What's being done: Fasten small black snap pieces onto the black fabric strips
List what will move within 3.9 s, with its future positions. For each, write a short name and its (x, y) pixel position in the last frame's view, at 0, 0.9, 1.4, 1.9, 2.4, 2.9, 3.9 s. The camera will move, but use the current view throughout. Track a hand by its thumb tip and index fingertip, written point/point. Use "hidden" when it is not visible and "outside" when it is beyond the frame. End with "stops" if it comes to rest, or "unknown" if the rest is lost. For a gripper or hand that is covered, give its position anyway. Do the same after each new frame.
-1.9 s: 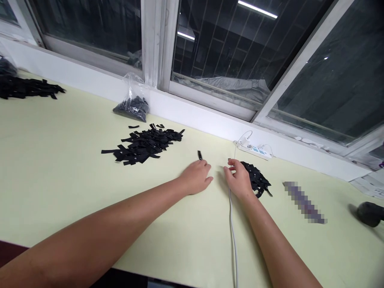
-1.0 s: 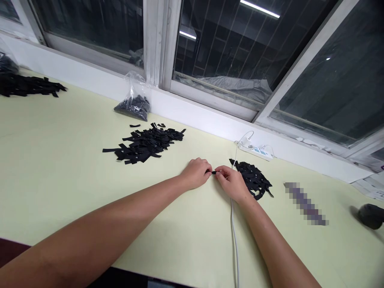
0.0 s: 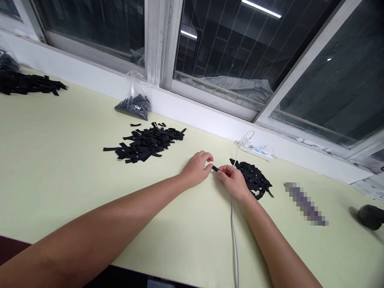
left hand: (212, 165)/(213, 164) (211, 174)/(213, 176) (211, 174)/(213, 177) (211, 173)/(214, 178) (211, 172)/(215, 177) (211, 167)/(215, 168) (211, 170)/(217, 174)
right hand: (218, 172)/(217, 172) (216, 174)/(210, 173) (215, 175)/(210, 174) (215, 174)/(210, 174) (214, 174)/(209, 172) (216, 171)/(215, 171) (218, 170)/(216, 168)

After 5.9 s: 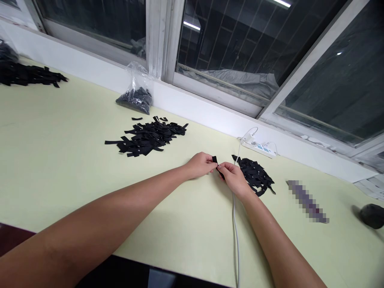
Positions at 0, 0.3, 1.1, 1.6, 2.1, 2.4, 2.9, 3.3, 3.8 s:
right hand: (218, 166)/(217, 173) (217, 167)/(217, 173) (223, 162)/(223, 167) stops

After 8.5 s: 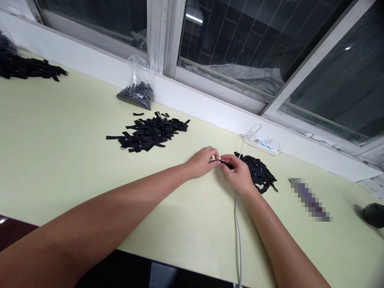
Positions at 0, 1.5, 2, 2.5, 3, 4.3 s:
black fabric strip: (221, 162) (230, 159) (227, 160) (231, 156) (221, 163) (225, 163)
right hand: (221, 164)/(220, 158) (229, 159)/(229, 158) (226, 161)/(226, 159) (229, 160)/(229, 157) (220, 164)/(222, 163) (220, 164)/(221, 163)

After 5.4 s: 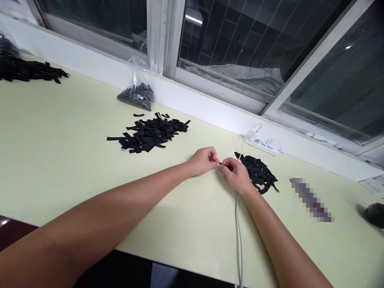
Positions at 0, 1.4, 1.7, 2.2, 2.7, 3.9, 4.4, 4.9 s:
black fabric strip: (223, 165) (224, 159) (260, 164) hidden hidden hidden hidden hidden
black fabric strip: hidden hidden hidden hidden hidden (217, 158) (217, 158) (212, 152)
left hand: (219, 165)/(214, 160) (217, 157)/(218, 156) (217, 157)/(217, 156) (213, 158)/(215, 159) (176, 149)/(173, 135) (218, 160)/(216, 160) (219, 157)/(218, 158) (213, 150)/(212, 152)
right hand: (220, 166)/(222, 168) (230, 161)/(229, 162) (262, 163)/(263, 165) (255, 157)/(254, 152) (250, 157)/(249, 154) (221, 162)/(219, 161) (214, 172)/(215, 168) (228, 158)/(230, 156)

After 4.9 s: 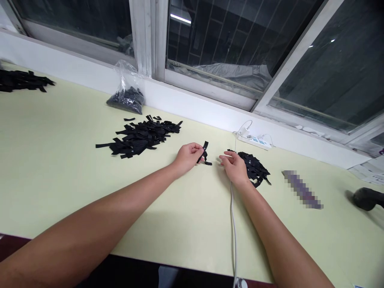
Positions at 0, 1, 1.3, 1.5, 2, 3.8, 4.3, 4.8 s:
black fabric strip: (203, 151) (210, 163) (210, 163) (210, 164) hidden (208, 166) (210, 167) (209, 164)
left hand: (205, 150)/(204, 151) (209, 165)/(212, 167) (209, 166)/(211, 170) (208, 167)/(209, 172) (208, 167)/(211, 171) (212, 164)/(209, 168) stops
right hand: (220, 157)/(222, 154) (213, 166)/(206, 164) stops

